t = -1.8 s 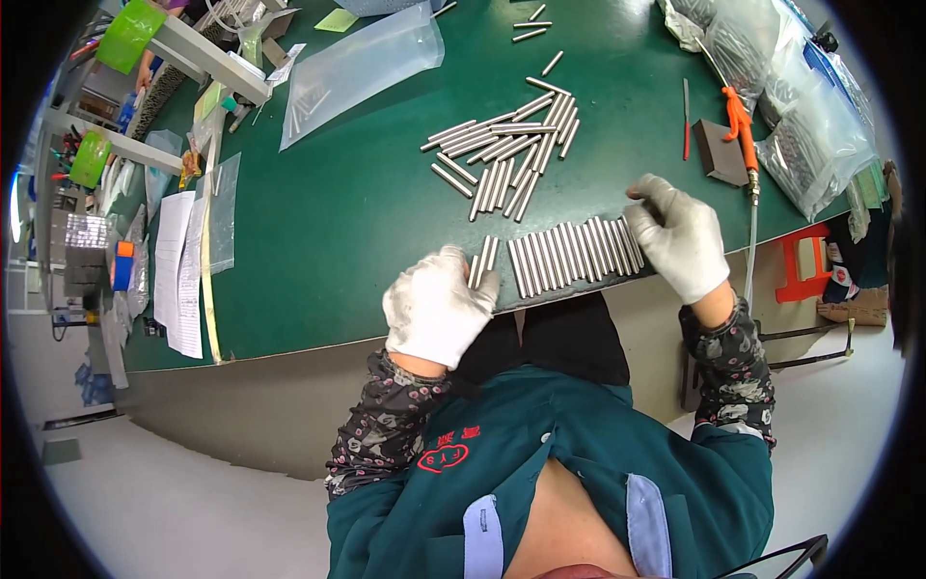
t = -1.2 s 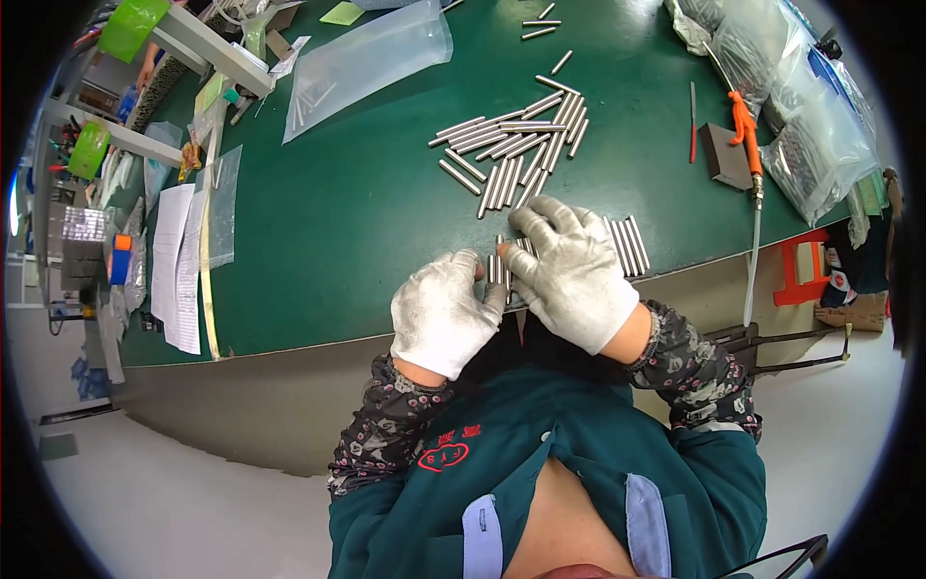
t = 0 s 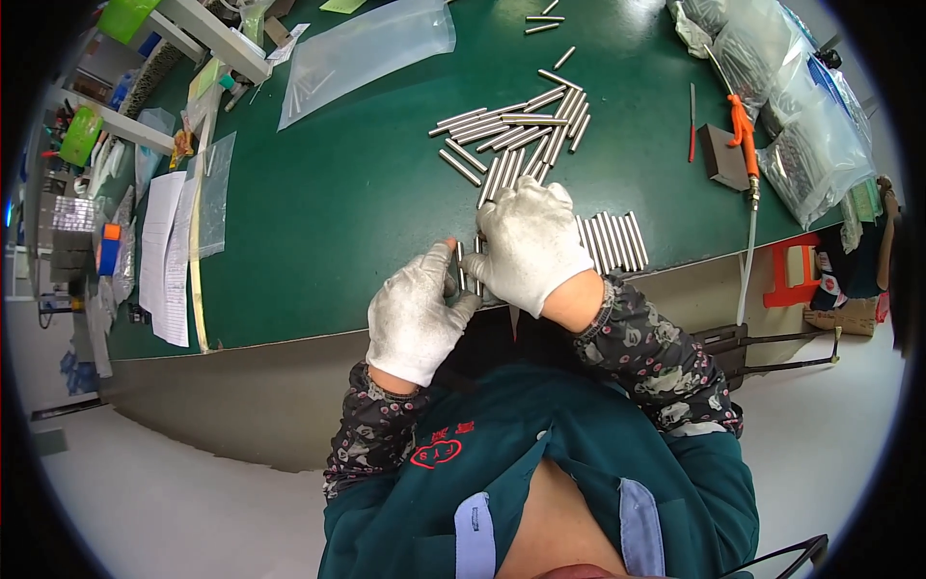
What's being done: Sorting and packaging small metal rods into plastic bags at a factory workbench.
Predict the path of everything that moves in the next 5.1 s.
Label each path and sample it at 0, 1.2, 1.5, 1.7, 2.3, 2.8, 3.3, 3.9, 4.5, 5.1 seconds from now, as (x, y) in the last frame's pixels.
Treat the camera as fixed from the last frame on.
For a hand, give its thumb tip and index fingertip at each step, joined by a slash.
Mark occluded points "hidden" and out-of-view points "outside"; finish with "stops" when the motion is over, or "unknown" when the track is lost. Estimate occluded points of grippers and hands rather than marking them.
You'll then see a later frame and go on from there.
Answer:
three metal rods: (469, 263) (515, 265) (515, 265) (515, 265) (515, 265) (515, 265) hidden hidden hidden hidden
small bunch of metal rods: (501, 172) (501, 172) (502, 173) (502, 175) (496, 201) (458, 255) (487, 267) stops
pair of metal rods: (538, 171) (538, 171) (538, 171) (542, 197) (623, 177) (665, 217) (658, 218) (649, 221) (650, 220) (648, 232)
pair of metal rods: hidden hidden hidden hidden hidden hidden (440, 199) (447, 206) (460, 251) (455, 264)
left hand: (468, 299)/(451, 242) (497, 227)/(484, 183) (491, 196)/(480, 169) (494, 196)/(479, 172) (480, 214)/(469, 192) (436, 266)/(450, 226) (470, 290)/(496, 277) (431, 217)/(429, 194) (445, 258)/(439, 236) (439, 295)/(458, 261)
right hand: (477, 253)/(498, 237) (668, 261)/(665, 254) (576, 201)/(565, 193) (546, 189)/(536, 183) (634, 177)/(634, 175) (675, 226)/(679, 222) (670, 229)/(672, 225) (665, 231)/(664, 223) (664, 225)/(664, 221) (655, 236)/(656, 224)

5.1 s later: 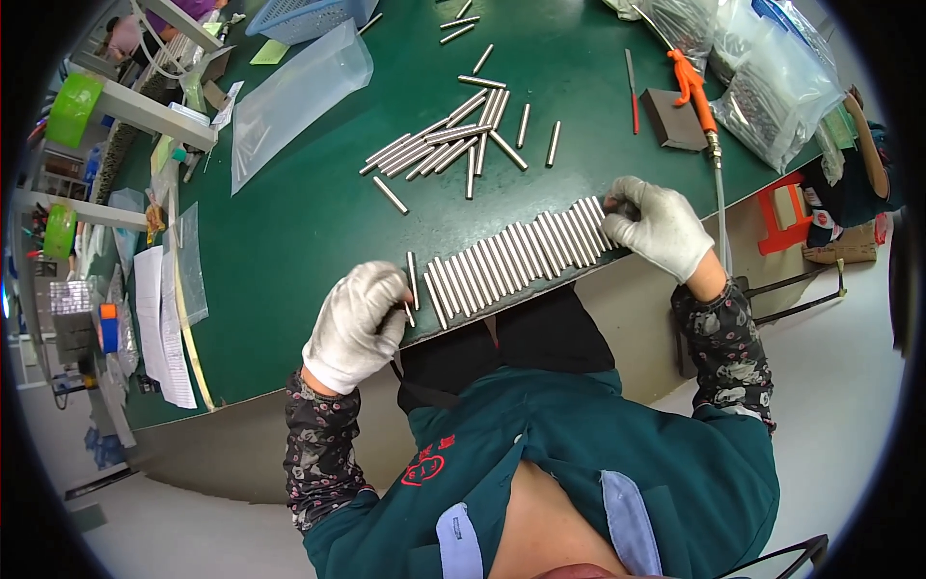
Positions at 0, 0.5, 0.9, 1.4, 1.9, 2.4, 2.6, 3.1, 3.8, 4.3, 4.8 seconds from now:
row of metal rods: (518, 261) (512, 261) (518, 259) (518, 259) (518, 259) (518, 259) (518, 259) (518, 259) (522, 257) (550, 246) (558, 248)
metal rod: (553, 143) (553, 143) (552, 145) (535, 126) (543, 167) (602, 177) (599, 196) (599, 196) (612, 227) hidden hidden
metal rod: (508, 151) (508, 151) (508, 151) (508, 151) (535, 168) (599, 184) (600, 208) (600, 208) (602, 229) hidden hidden
left hand: (402, 324)/(409, 289) (434, 330)/(417, 263) (426, 330)/(424, 265) (431, 325)/(424, 265) (433, 324)/(427, 265) (422, 321)/(418, 263) (416, 322)/(410, 264) (422, 319)/(410, 258) (443, 324)/(411, 261) (557, 281)/(536, 200) (551, 312)/(563, 209)
right hand: (611, 221)/(612, 207) (589, 269)/(572, 205) (564, 137)/(551, 131) (542, 122)/(536, 110) (548, 160)/(544, 155) (613, 182)/(620, 175) (680, 155)/(686, 147) (639, 182)/(630, 169) (609, 252)/(586, 193) (592, 268)/(575, 197) (598, 269)/(591, 199)

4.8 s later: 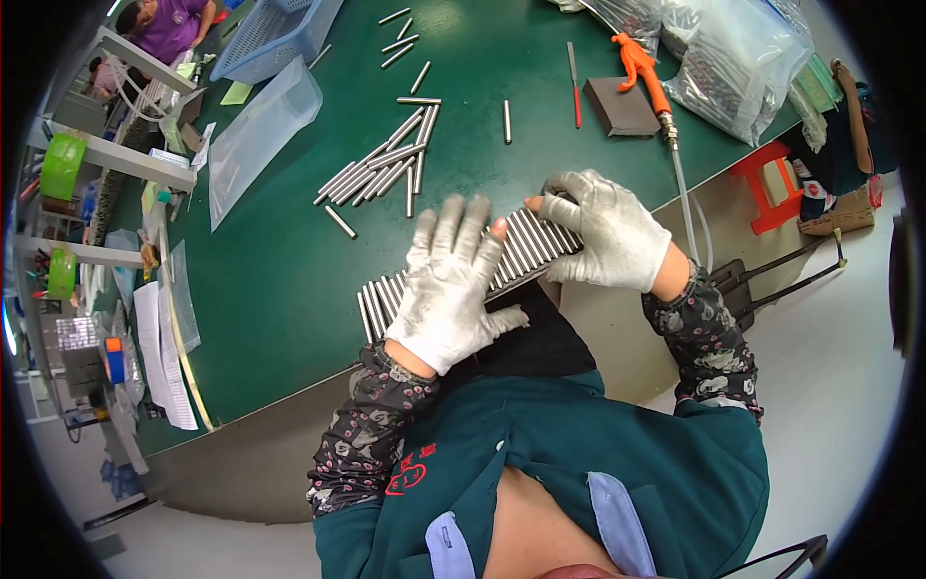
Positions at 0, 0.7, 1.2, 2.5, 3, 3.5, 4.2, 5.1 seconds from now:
row of metal rods: (506, 253) (481, 262) (474, 264) (514, 251) (505, 249) (478, 262) (468, 267) (487, 257)
left hand: (511, 317)/(504, 215) (420, 333)/(387, 225) (438, 337)/(397, 243) (492, 301)/(512, 209) (477, 320)/(485, 225) (408, 350)/(406, 244) (410, 351)/(370, 242) (431, 328)/(397, 250)
right hand: (551, 271)/(537, 200) (657, 166)/(671, 121) (666, 120)/(689, 102) (618, 244)/(610, 220) (622, 248)/(610, 213) (627, 245)/(613, 213) (660, 201)/(658, 168) (638, 104)/(651, 125)

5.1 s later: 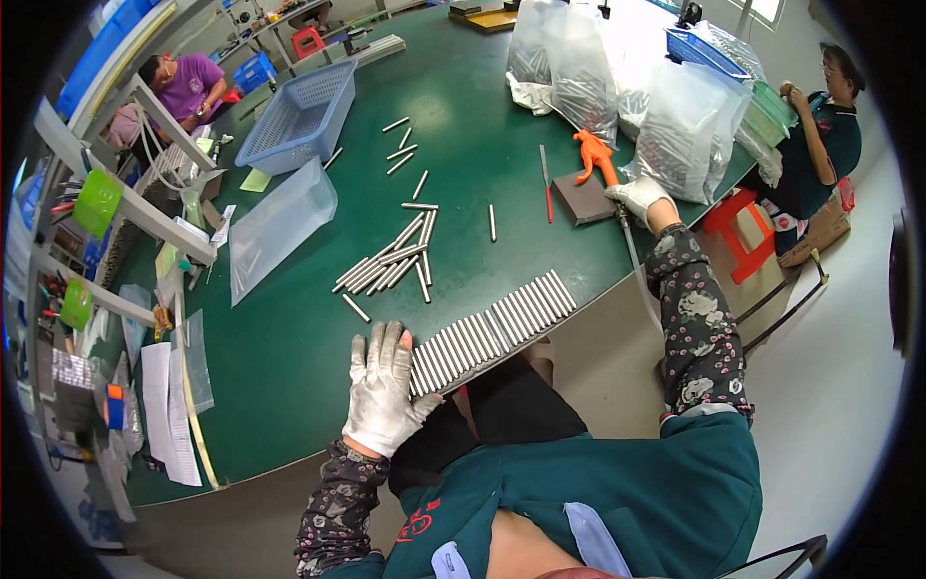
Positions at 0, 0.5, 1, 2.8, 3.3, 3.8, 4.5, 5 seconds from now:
orange air blow gun: (596, 155) (539, 249) (550, 380) (616, 397) (631, 392) (657, 380) (660, 371) (647, 378)
row of metal rods: (486, 334) (486, 334) (486, 334) (509, 321) (511, 318) (530, 322) stops
left hand: (434, 399)/(405, 330) (420, 316)/(391, 244) (484, 367)/(481, 323) (483, 398)/(502, 313) (484, 397)/(505, 308) (524, 369)/(563, 281) stops
right hand: (604, 190)/(617, 207) (609, 313)/(622, 305) (570, 427)/(546, 411) (621, 426)/(620, 416) (632, 426)/(628, 417) (648, 416)/(647, 407) (648, 411)/(647, 403) (640, 414)/(640, 405)

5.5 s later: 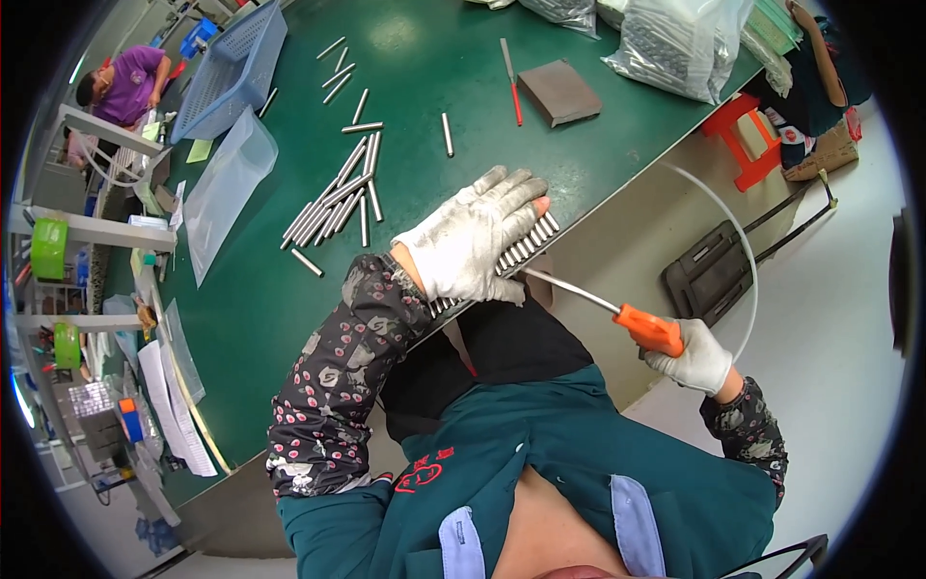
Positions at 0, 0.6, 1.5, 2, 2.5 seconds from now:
orange air blow gun: (648, 329) (619, 330) (582, 354) (605, 269) (523, 30)
row of metal rods: (511, 252) (468, 266) (449, 277) (463, 270) (463, 270)
left hand: (511, 299)/(545, 196) (441, 361)/(455, 255) (405, 377)/(382, 290) (414, 364)/(393, 283) (408, 370)/(389, 287)
right hand: (647, 355)/(647, 343) (616, 364)/(614, 352) (589, 384)/(591, 371) (609, 314)/(601, 278) (556, 40)/(544, 18)

